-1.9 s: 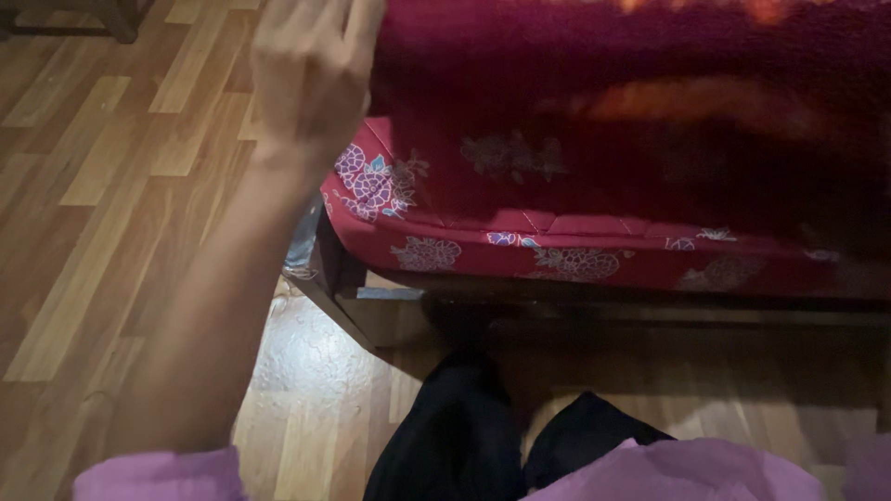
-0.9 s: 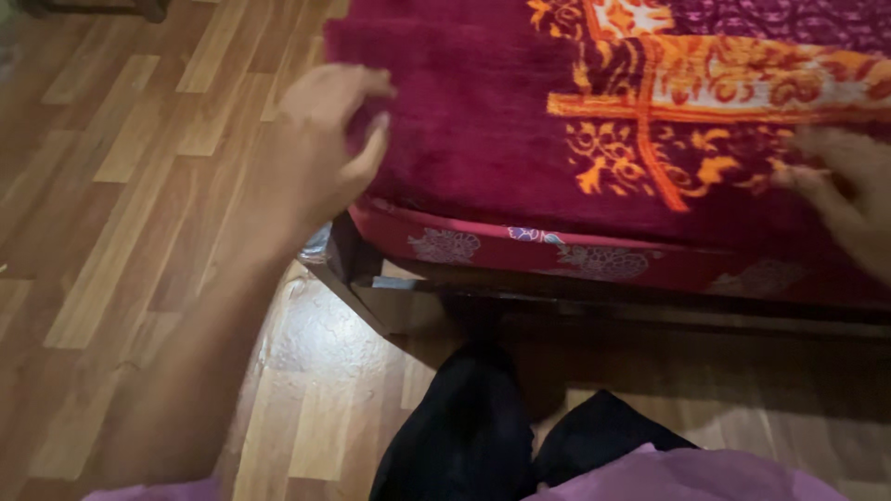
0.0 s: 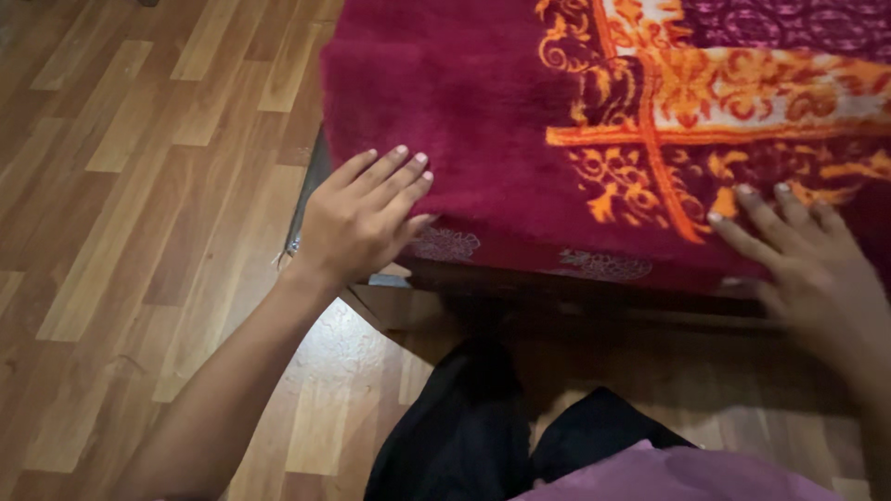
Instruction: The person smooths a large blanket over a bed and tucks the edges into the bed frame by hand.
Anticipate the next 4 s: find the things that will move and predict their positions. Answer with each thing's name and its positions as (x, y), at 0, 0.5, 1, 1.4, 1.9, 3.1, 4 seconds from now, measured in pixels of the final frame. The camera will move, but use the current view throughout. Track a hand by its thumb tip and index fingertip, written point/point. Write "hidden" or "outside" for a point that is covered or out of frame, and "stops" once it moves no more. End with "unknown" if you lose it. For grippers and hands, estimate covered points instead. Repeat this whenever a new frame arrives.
maroon and orange patterned blanket: (606, 125) (617, 140) (612, 161) (619, 169) (616, 181) (630, 180) (591, 201)
left hand: (429, 215)/(426, 177) (456, 226)/(425, 182) (489, 231)/(464, 164) (427, 239)/(473, 201) (398, 250)/(381, 248) (334, 125)/(343, 117) (363, 287)/(349, 267)
right hand: (743, 280)/(721, 215) (740, 299)/(744, 208) (644, 284)/(684, 199) (693, 270)/(678, 227) (696, 296)/(725, 314) outside (670, 321)/(674, 308)

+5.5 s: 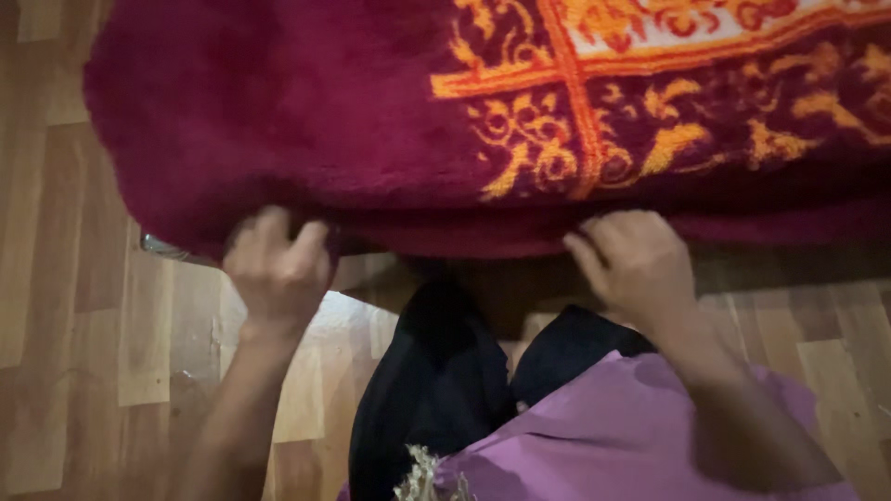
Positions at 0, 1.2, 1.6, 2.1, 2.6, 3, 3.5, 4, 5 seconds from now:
maroon and orange patterned blanket: (494, 118) (485, 129) (466, 127) (470, 134) (449, 133) (459, 129) (486, 111) (539, 64) (613, 29)
left hand: (316, 235)/(320, 238) (288, 294)/(281, 283) (282, 260)/(281, 261) (258, 276)/(249, 270) (298, 275)/(272, 267) (347, 285)/(332, 268) (403, 271)/(387, 241) (415, 260)/(403, 228) outside
right hand: (577, 236)/(594, 228) (484, 275)/(492, 237) (443, 296)/(452, 223) (479, 286)/(470, 238) (476, 283)/(467, 237) (480, 284)/(473, 241) (472, 278)/(470, 222) (522, 284)/(526, 232) (788, 114)/(807, 9)

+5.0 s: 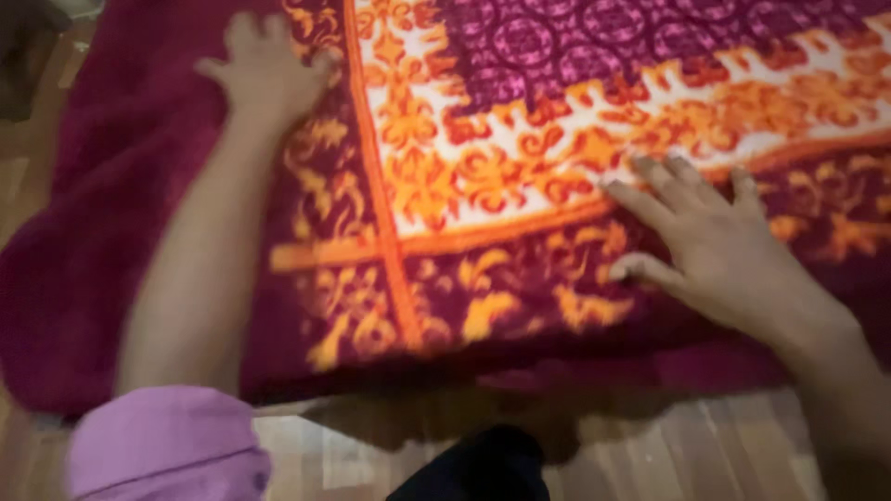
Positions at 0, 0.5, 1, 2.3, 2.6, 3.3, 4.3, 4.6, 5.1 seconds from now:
maroon and orange patterned blanket: (466, 195) (454, 143) (409, 122) (400, 123) (374, 128) (375, 116) (405, 97) (422, 107) (435, 124)
left hand: (333, 60)/(286, 39) (350, 73)/(332, 38) (308, 67)/(256, 47) (76, 93)/(65, 99) (45, 175)/(16, 205) (40, 154)/(18, 163) (118, 127)/(112, 163) (121, 134)/(90, 152) (338, 39)/(315, 13)
right hand: (607, 274)/(605, 183) (556, 153)/(530, 88) (528, 94)/(515, 37) (444, 106)/(459, 70) (448, 111)/(460, 69) (448, 109)/(462, 73) (449, 111)/(461, 68) (447, 108)/(461, 46) (451, 114)/(463, 54)

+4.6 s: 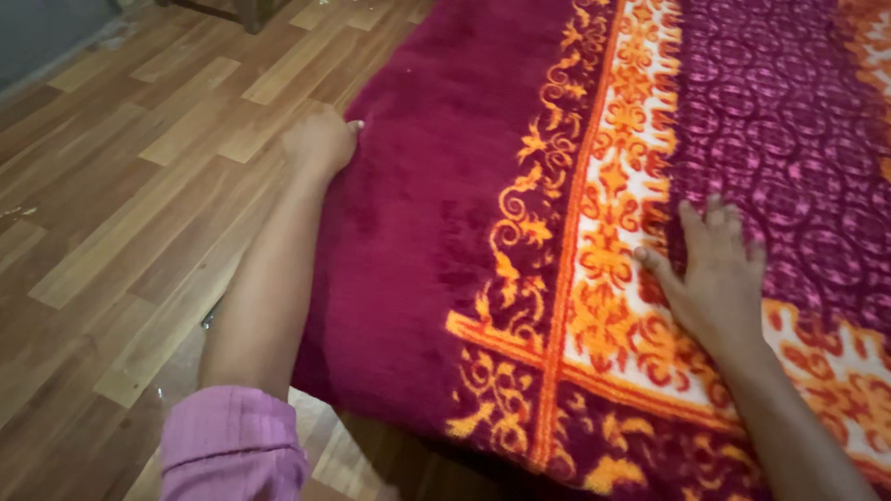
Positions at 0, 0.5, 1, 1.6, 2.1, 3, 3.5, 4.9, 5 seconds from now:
maroon and orange patterned blanket: (613, 237) (614, 254) (600, 259) (613, 318) (625, 338) (883, 412) outside (862, 405) (873, 418)
left hand: (362, 123)/(330, 122) (575, 147)/(563, 114) (561, 141)/(549, 107) (539, 137)/(523, 135) (570, 171)/(543, 146) (889, 374)/(883, 306) (885, 373)/(877, 309) (832, 345)/(823, 334) (838, 347)/(829, 337)
right hand: (641, 256)/(678, 211) (638, 260)/(673, 213) (713, 215)/(751, 184) (887, 458)/outside outside outside outside outside outside

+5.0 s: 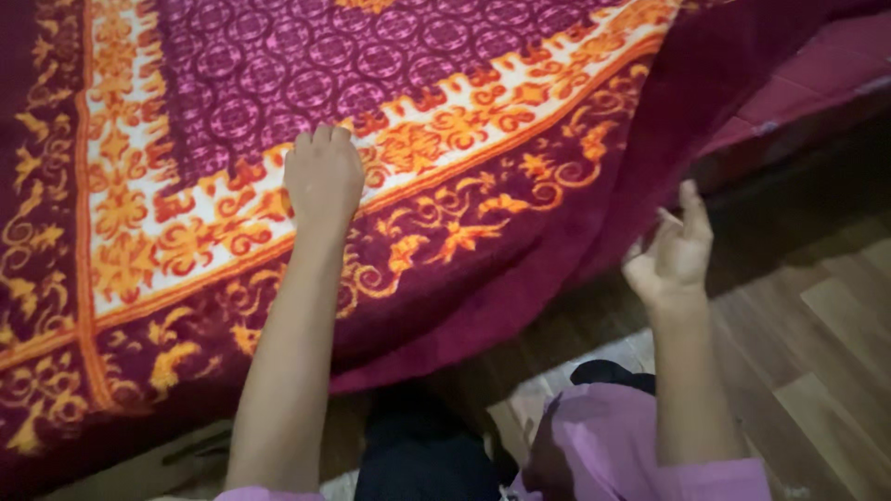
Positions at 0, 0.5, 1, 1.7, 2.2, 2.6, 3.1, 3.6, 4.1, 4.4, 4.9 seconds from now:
maroon and orange patterned blanket: (376, 174) (396, 192) (396, 206) (347, 242) (340, 248) (331, 253) (313, 258) (285, 273) (273, 289) (269, 292) (272, 284)
left hand: (346, 144)/(342, 141) (354, 144)/(347, 136) (354, 143)/(346, 135) (369, 375)/(361, 356) (361, 352)/(354, 347) (386, 358)/(362, 345) (405, 359)/(386, 341) (364, 376)/(351, 362) (297, 383)/(283, 378) (328, 378)/(305, 375) (295, 396)/(270, 392)
right hand: (673, 191)/(647, 175) (715, 205)/(721, 176) (630, 238)/(669, 215) (501, 300)/(499, 296) (489, 299)/(495, 291) (458, 341)/(475, 302) (419, 372)/(422, 324) (418, 350)/(420, 330) (408, 362)/(420, 321) (407, 370)/(413, 329) (419, 358)/(417, 329)

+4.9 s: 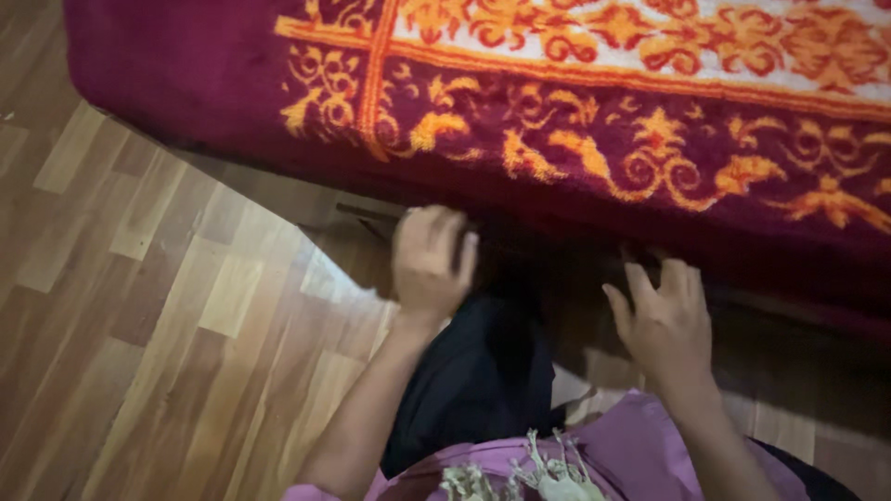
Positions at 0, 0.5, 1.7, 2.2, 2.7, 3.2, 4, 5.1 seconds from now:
maroon and orange patterned blanket: (529, 118) (522, 121) (530, 114) (513, 112) (485, 120) (490, 128) (522, 132) (652, 141)
left hand: (477, 236)/(458, 217) (453, 225)/(424, 199) (561, 266)/(547, 236) (489, 234)/(477, 223) (315, 185)/(305, 175) (379, 198)/(363, 195) (553, 256)/(537, 233) (662, 305)/(674, 276)
right hand: (608, 285)/(629, 258) (611, 281)/(628, 255) (623, 291)/(638, 269) (617, 290)/(640, 270) (619, 290)/(648, 274) (614, 299)/(637, 268) (625, 292)/(658, 265) (828, 316)/(845, 310)

